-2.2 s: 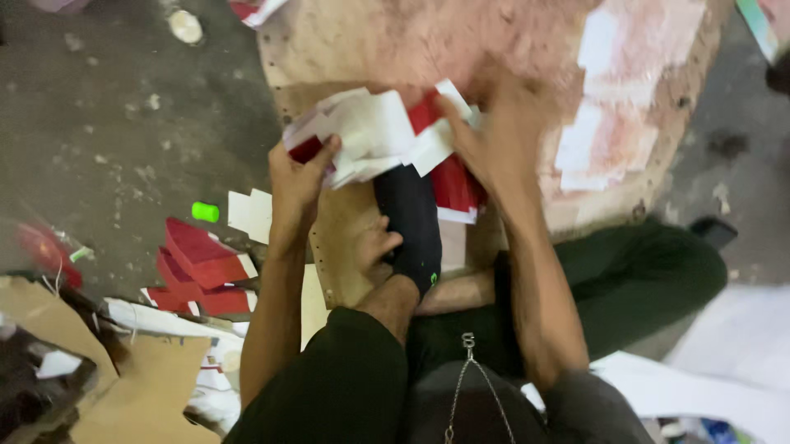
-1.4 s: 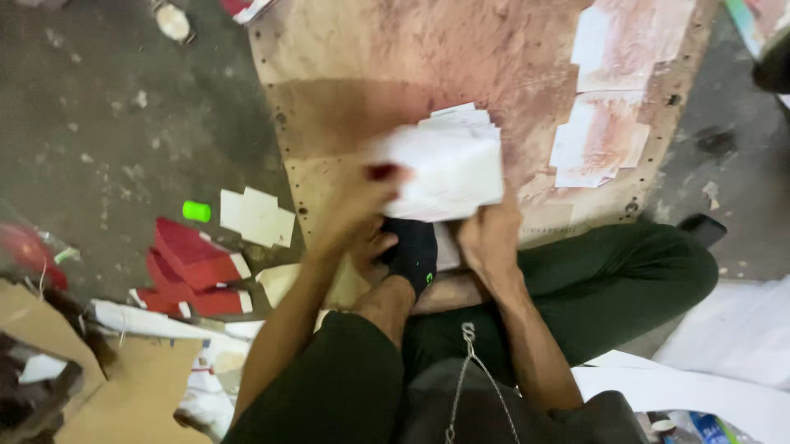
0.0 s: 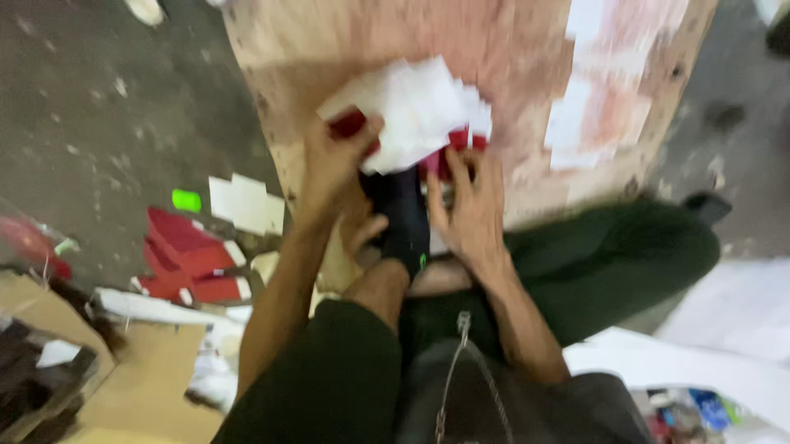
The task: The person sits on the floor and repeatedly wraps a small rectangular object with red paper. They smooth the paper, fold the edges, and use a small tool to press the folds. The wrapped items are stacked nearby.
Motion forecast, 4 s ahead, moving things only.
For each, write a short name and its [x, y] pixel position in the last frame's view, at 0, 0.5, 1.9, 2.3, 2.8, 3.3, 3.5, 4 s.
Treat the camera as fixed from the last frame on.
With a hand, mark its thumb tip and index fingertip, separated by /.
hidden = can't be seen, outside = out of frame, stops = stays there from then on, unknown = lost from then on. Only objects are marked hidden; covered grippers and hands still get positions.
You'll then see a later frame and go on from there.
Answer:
stack of red and white paper blanks: [401, 117] [396, 115] [436, 139] [401, 91] [399, 98] [407, 105] [435, 135] [442, 139]
left hand: [387, 129]/[381, 121] [384, 133]/[377, 125] [411, 131]/[386, 90] [394, 110]/[388, 100] [397, 129]/[377, 103] [399, 124]/[383, 106] [410, 135]/[395, 108] [408, 134]/[396, 123]
right hand: [439, 191]/[453, 165] [438, 191]/[449, 168] [450, 156]/[467, 119] [450, 170]/[458, 150] [449, 182]/[455, 159] [444, 183]/[454, 159] [443, 174]/[450, 145] [448, 164]/[459, 133]

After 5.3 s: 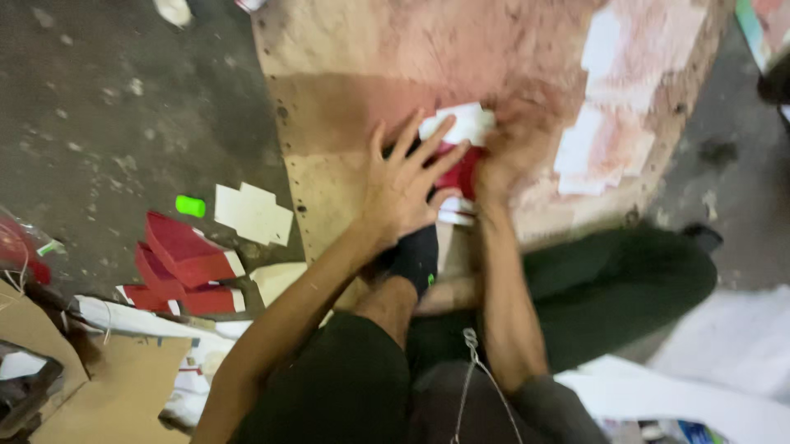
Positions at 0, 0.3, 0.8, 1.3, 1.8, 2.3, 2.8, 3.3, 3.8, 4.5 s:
stack of red and white paper blanks: [457, 163] [456, 148] [470, 166] [460, 125] [459, 140] [466, 140] [483, 152] [466, 161] [456, 130] [456, 140]
left hand: [458, 192]/[466, 135] [435, 178]/[445, 90] [456, 107]/[439, 53] [424, 141]/[412, 119] [447, 157]/[453, 140] [485, 184]/[467, 75] [461, 184]/[481, 103] [463, 161]/[459, 138] [430, 171]/[439, 103] [426, 140]/[434, 116]
right hand: [508, 103]/[531, 79] [457, 166]/[483, 137] [460, 174]/[475, 133] [472, 163]/[499, 96] [475, 146]/[494, 115] [559, 195]/[514, 116] [442, 241]/[481, 157] [495, 147]/[506, 115] [406, 210]/[457, 125] [462, 190]/[524, 128]

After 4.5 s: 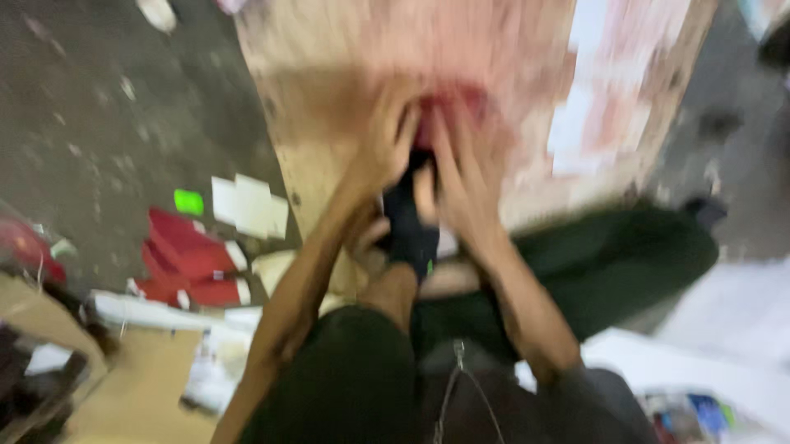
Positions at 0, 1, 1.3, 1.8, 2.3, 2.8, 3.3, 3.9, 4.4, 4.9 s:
stack of red and white paper blanks: [449, 117] [434, 124] [441, 130] [434, 125] [459, 106] [462, 123] [458, 122] [455, 40] [481, 36] [502, 26]
left hand: [420, 120]/[426, 95] [422, 112]/[424, 98] [425, 124]/[427, 112] [428, 133]/[433, 90] [440, 119]/[447, 89] [440, 114]/[450, 87] [448, 112]/[455, 86] [397, 82]/[417, 32] [446, 63]/[462, 21] [488, 23]/outside
right hand: [457, 167]/[517, 99] [441, 145]/[484, 86] [444, 134]/[457, 93] [460, 138]/[486, 81] [465, 101]/[475, 73] [460, 106]/[476, 71] [471, 113]/[484, 58] [482, 42]/outside [499, 71]/[531, 6] [455, 82]/outside

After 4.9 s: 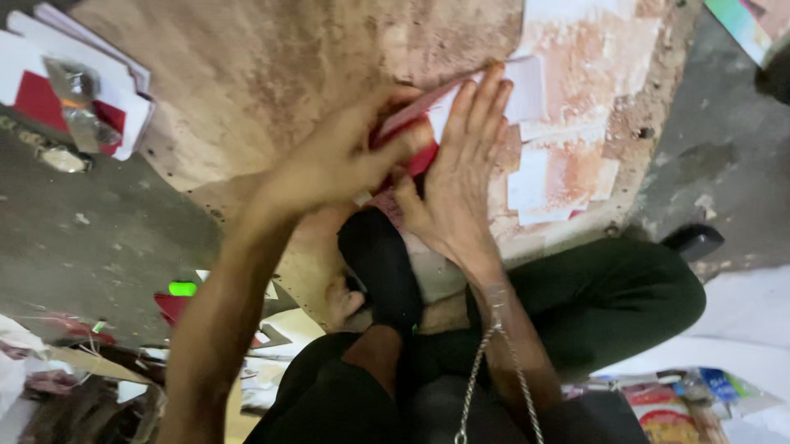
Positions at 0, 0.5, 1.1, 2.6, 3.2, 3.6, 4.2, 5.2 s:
stack of red and white paper blanks: [438, 123] [446, 138] [462, 130] [430, 154] [417, 143] [467, 156] [452, 147] [473, 150]
dark rounded pressing stone: [775, 76] [775, 76] outside [491, 113] [460, 151] [573, 134] [538, 139] outside
left hand: [416, 140]/[414, 94] [417, 169]/[439, 131] [428, 176]/[435, 138] [436, 187]/[391, 130] [432, 174]/[400, 118] [444, 180]/[412, 126] [434, 185]/[402, 135] [417, 179]/[418, 153]
right hand: [402, 174]/[472, 91] [455, 146]/[572, 88] outside [473, 166]/[526, 128] [451, 196]/[495, 155] [535, 139]/[597, 109] [527, 173]/[613, 150] [689, 122]/outside

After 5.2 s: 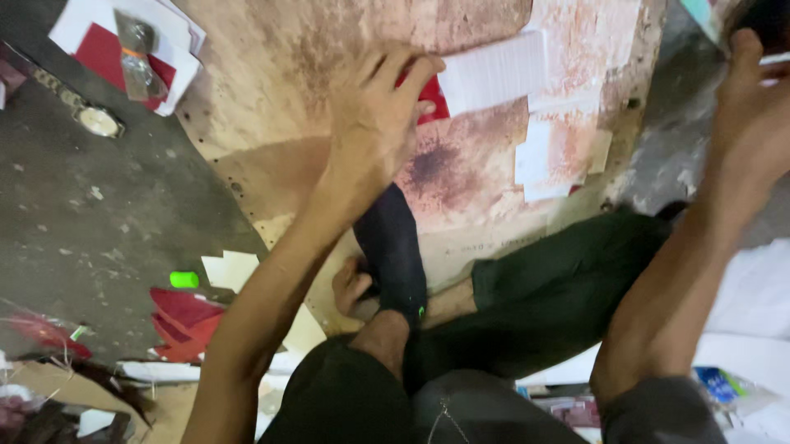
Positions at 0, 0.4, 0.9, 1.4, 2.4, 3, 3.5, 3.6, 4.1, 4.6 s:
stack of red and white paper blanks: [475, 79] [459, 87] [489, 71] [484, 100] [435, 178] [418, 200] [416, 186] [423, 204] [419, 182] [420, 189]
stack of red paper blanks with white tabs: hidden [342, 12] [293, 121] stops
dark rounded pressing stone: [760, 25] [742, 35] stops
left hand: [425, 113]/[427, 82] [352, 25]/outside [438, 91]/[447, 45] [446, 111]/[449, 90] [398, 194]/[411, 159] [374, 208]/[400, 178] [406, 239]/[407, 198] [409, 238]/[408, 195] [414, 231]/[409, 188] [417, 231]/[408, 187]
right hand: [656, 73]/[769, 27] [432, 145]/[527, 38] [479, 124]/[505, 73] [474, 179]/[495, 146] [423, 185]/[428, 174] [507, 168]/[511, 164] [452, 173]/[461, 150] [451, 174]/[461, 148] [450, 168]/[464, 145] [448, 168]/[460, 145]

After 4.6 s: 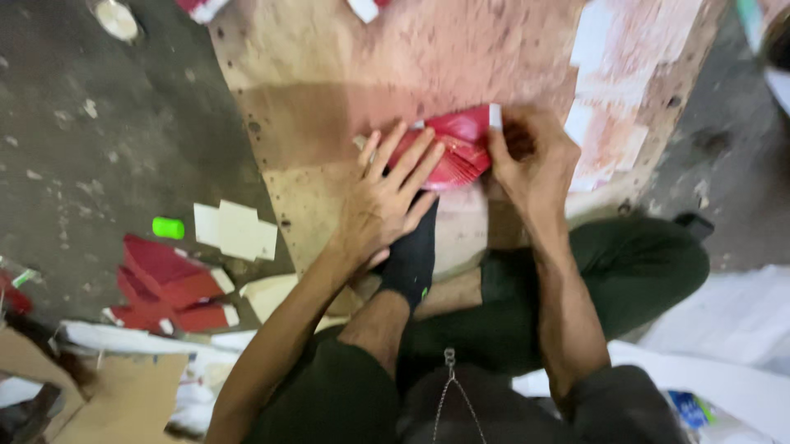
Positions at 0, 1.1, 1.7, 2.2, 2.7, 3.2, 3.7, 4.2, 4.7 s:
stack of red and white paper blanks: [449, 148] [434, 153] [437, 143] [432, 147] [437, 127] [438, 130] [434, 141] [429, 148] [426, 142]
left hand: [436, 194]/[440, 143] [434, 194]/[434, 144] [436, 189]/[433, 139] [437, 185]/[433, 135] [436, 184]/[436, 136] [437, 185]/[427, 133] [437, 187]/[426, 135] [433, 190]/[422, 141] [436, 193]/[422, 143]
right hand: [482, 129]/[499, 106] [466, 131]/[484, 109] [467, 123]/[483, 106] [469, 118]/[486, 101] [461, 122]/[481, 98] [468, 115]/[482, 102] [454, 122]/[469, 101] [457, 125]/[471, 107] [446, 127]/[463, 105]

